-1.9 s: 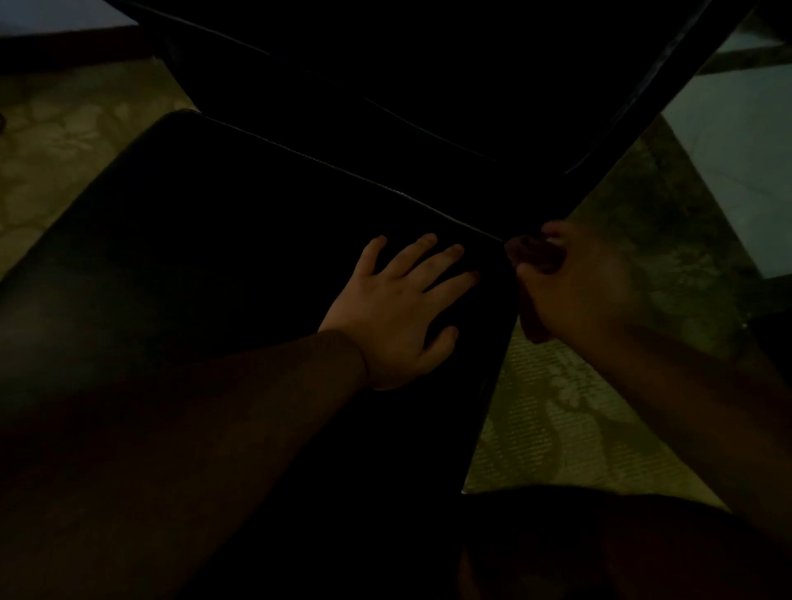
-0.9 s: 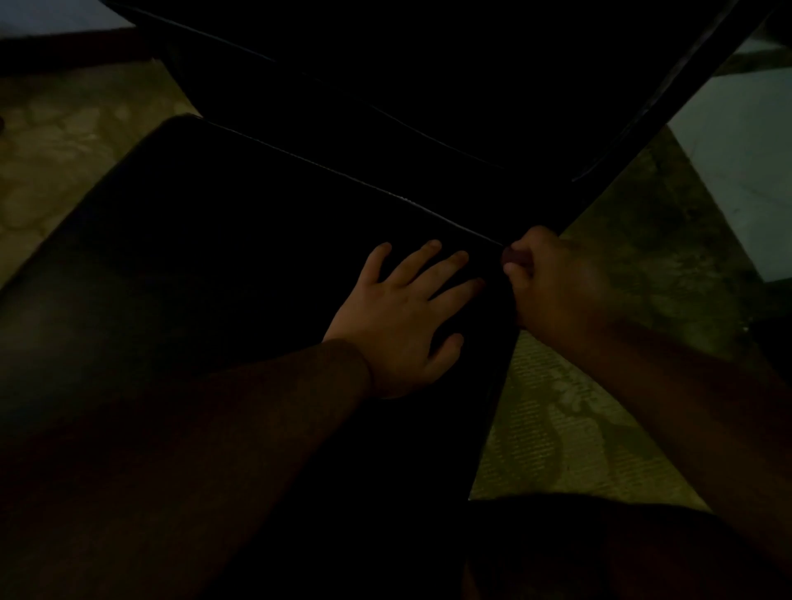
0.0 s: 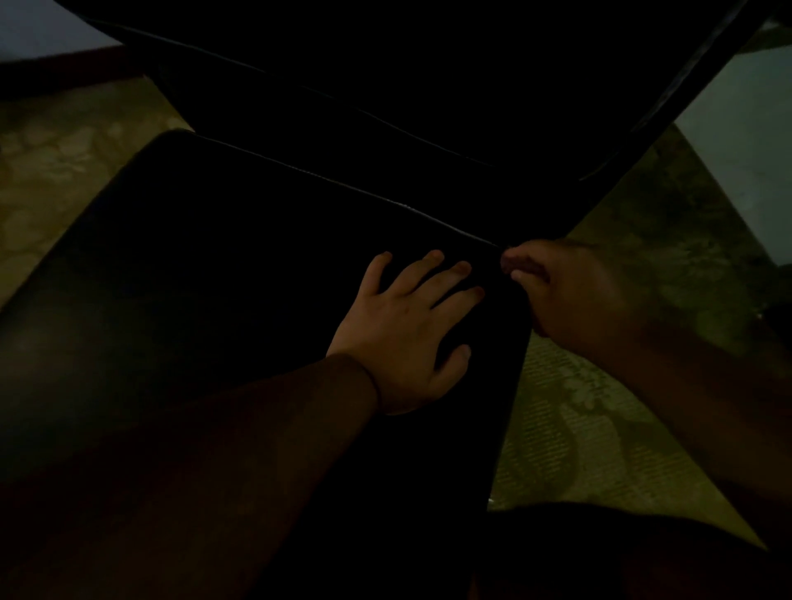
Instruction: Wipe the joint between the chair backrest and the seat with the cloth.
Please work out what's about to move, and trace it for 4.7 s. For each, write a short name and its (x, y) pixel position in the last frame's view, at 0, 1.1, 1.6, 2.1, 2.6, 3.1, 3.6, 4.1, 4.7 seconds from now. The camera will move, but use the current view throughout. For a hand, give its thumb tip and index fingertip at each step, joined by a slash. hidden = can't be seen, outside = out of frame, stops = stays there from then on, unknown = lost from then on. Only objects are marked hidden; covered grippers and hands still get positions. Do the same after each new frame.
folded maroon cloth: (521, 265) (503, 255) (485, 247) (490, 248) (483, 246) (471, 239) (465, 249) (453, 233) (440, 244)
left hand: (467, 345)/(471, 286) (466, 343)/(471, 274) (465, 339)/(470, 272) (447, 323)/(463, 275) (395, 304)/(409, 242) (395, 306)/(404, 244) (396, 306)/(406, 246) (394, 305)/(403, 236) (394, 304)/(403, 237)
right hand: (512, 267)/(500, 257) (494, 256)/(485, 250) (476, 249)/(469, 244) (480, 258)/(475, 241) (484, 254)/(480, 244) (476, 246)/(468, 238) (465, 257)/(452, 242) (461, 243)/(459, 227) (446, 249)/(438, 237)

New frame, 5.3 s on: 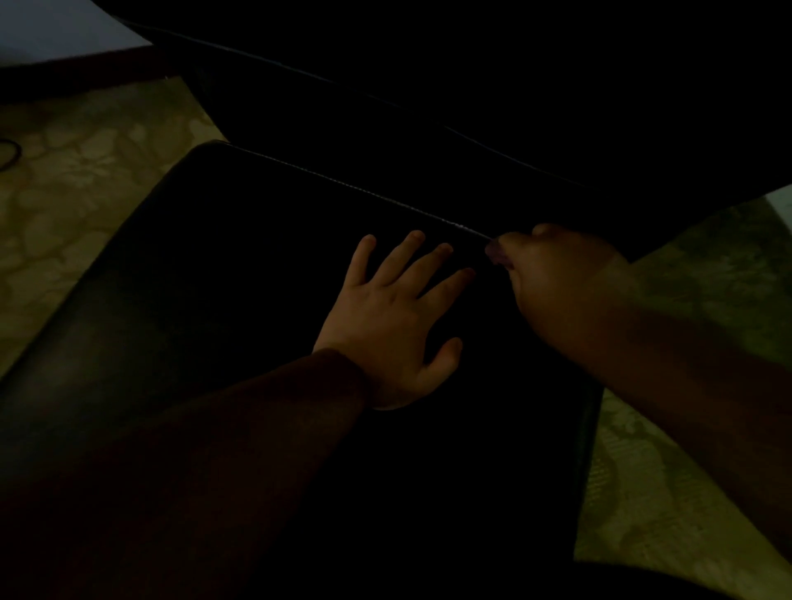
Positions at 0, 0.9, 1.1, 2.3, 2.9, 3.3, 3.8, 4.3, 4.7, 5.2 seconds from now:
folded maroon cloth: (496, 252) (484, 260) (473, 243) (469, 245) (451, 232) (441, 226) (437, 230) (437, 236) (426, 225) (409, 212)
left hand: (460, 337)/(463, 263) (459, 339)/(464, 265) (459, 338)/(464, 263) (397, 309)/(402, 244) (397, 309)/(401, 244) (397, 308)/(401, 243) (397, 309)/(405, 229) (400, 308)/(403, 232) (395, 306)/(396, 231) (387, 297)/(386, 221)
right hand: (507, 256)/(494, 236) (496, 262)/(480, 239) (490, 245)/(478, 225) (492, 257)/(476, 229) (472, 240)/(466, 225) (459, 234)/(448, 214) (446, 238)/(437, 212) (445, 237)/(431, 214) (435, 234)/(433, 209) (405, 228)/(421, 205)

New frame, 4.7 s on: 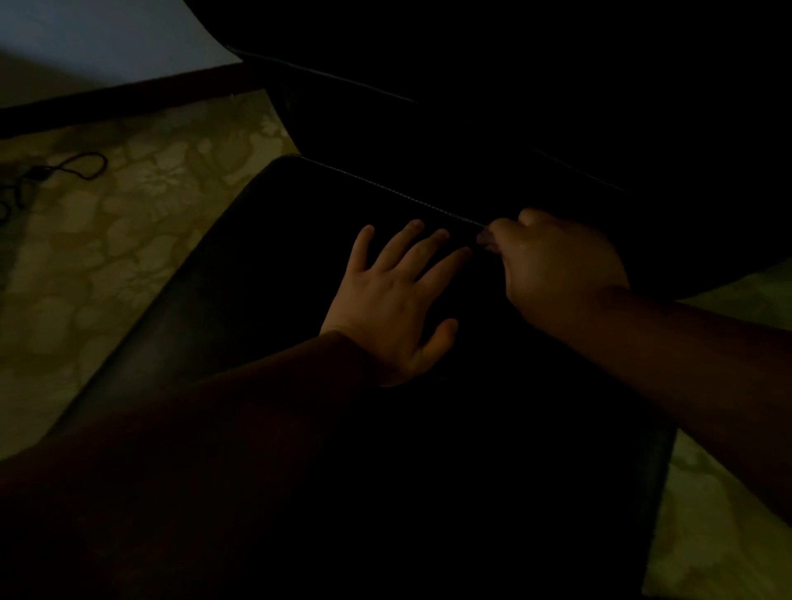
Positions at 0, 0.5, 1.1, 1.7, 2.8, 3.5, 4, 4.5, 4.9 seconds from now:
folded maroon cloth: (488, 239) (471, 226) (465, 223) (460, 219) (454, 231) (433, 213) (425, 212) (421, 208) (441, 225)
left hand: (456, 319)/(458, 244) (449, 309)/(449, 234) (409, 285)/(422, 221) (416, 289)/(424, 230) (417, 292)/(415, 229) (416, 293)/(414, 230) (417, 292)/(414, 233) (418, 291)/(411, 235) (383, 271)/(398, 218)
right hand: (497, 248)/(495, 223) (469, 242)/(482, 218) (447, 238)/(469, 221) (489, 224)/(480, 223) (462, 229)/(466, 225) (446, 210)/(445, 205) (438, 208)/(438, 205) (426, 202)/(431, 203) (455, 231)/(431, 220)

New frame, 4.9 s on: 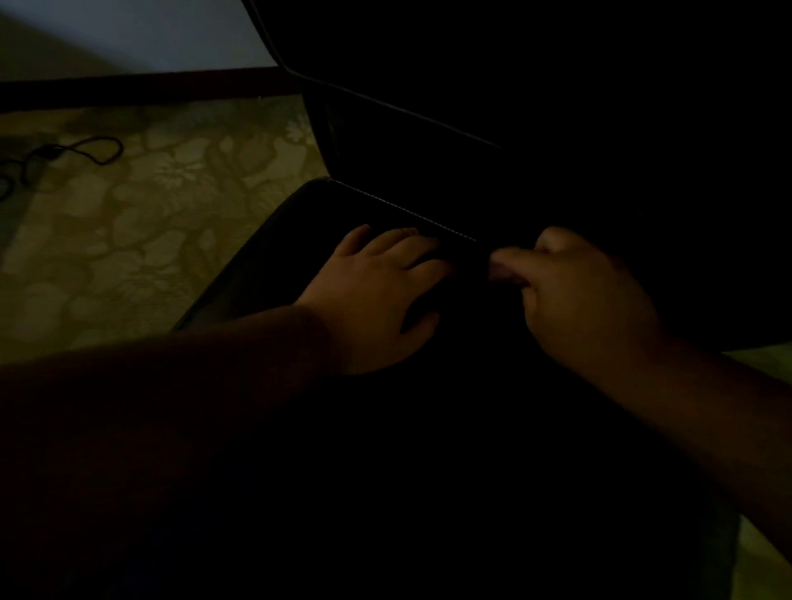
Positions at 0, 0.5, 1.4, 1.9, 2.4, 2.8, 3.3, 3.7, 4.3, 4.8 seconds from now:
folded maroon cloth: (502, 272) (481, 260) (463, 247) (461, 255) (453, 255) (444, 247) (437, 241) (429, 230) (431, 239) (421, 233)
left hand: (439, 314)/(453, 257) (417, 298)/(429, 238) (417, 297)/(425, 237) (419, 296)/(417, 232) (418, 294)/(416, 231) (418, 295)/(415, 233) (420, 294)/(414, 233) (415, 292)/(410, 233) (369, 278)/(380, 217) (370, 275)/(377, 219)
right hand: (519, 281)/(489, 265) (493, 269)/(492, 242) (481, 242)/(474, 243) (478, 246)/(470, 252) (467, 249)/(460, 250) (457, 239)/(453, 243) (453, 232)/(448, 237) (438, 228)/(437, 222) (450, 247)/(449, 237) (434, 236)/(427, 232)

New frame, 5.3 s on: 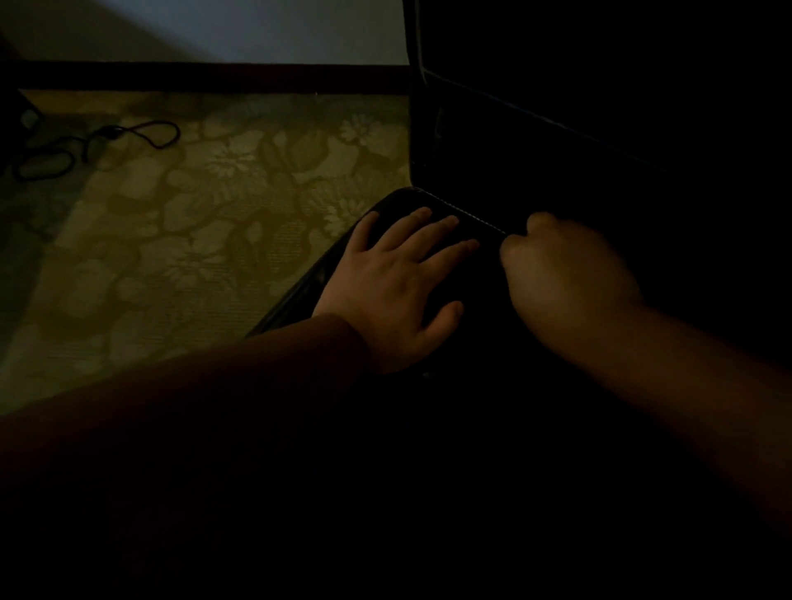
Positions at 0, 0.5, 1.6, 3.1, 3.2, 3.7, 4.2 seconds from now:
folded maroon cloth: (505, 250) (492, 242) (473, 233) (444, 212) (453, 219) (435, 215) (435, 216)
left hand: (463, 298)/(469, 234) (460, 296)/(453, 234) (461, 299)/(450, 239) (448, 280)/(426, 233) stops
right hand: (527, 252)/(519, 255) (519, 236)/(506, 238) (494, 227)/(482, 230) (455, 202)/(446, 207) (465, 205)/(452, 209) (447, 200)/(439, 209) (446, 204)/(440, 215)

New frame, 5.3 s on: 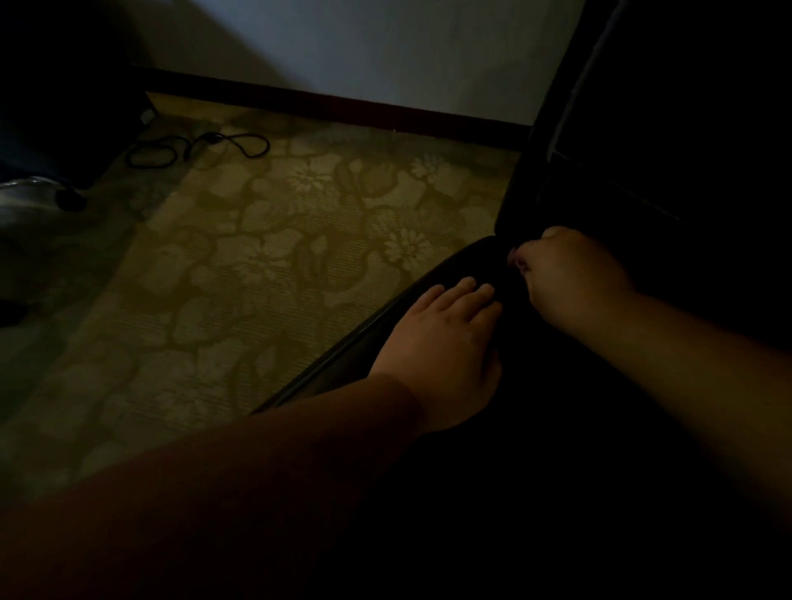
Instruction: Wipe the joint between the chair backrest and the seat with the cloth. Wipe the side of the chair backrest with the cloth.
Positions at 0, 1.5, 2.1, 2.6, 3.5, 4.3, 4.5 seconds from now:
folded maroon cloth: (517, 260) (144, 531) outside outside outside outside outside
left hand: (497, 346)/(503, 294) (120, 556)/(124, 538) outside outside outside/(740, 535) outside/(747, 536) outside/(753, 537)
right hand: (522, 257)/(507, 247) (156, 574)/(150, 563) outside/(644, 596) outside outside outside outside

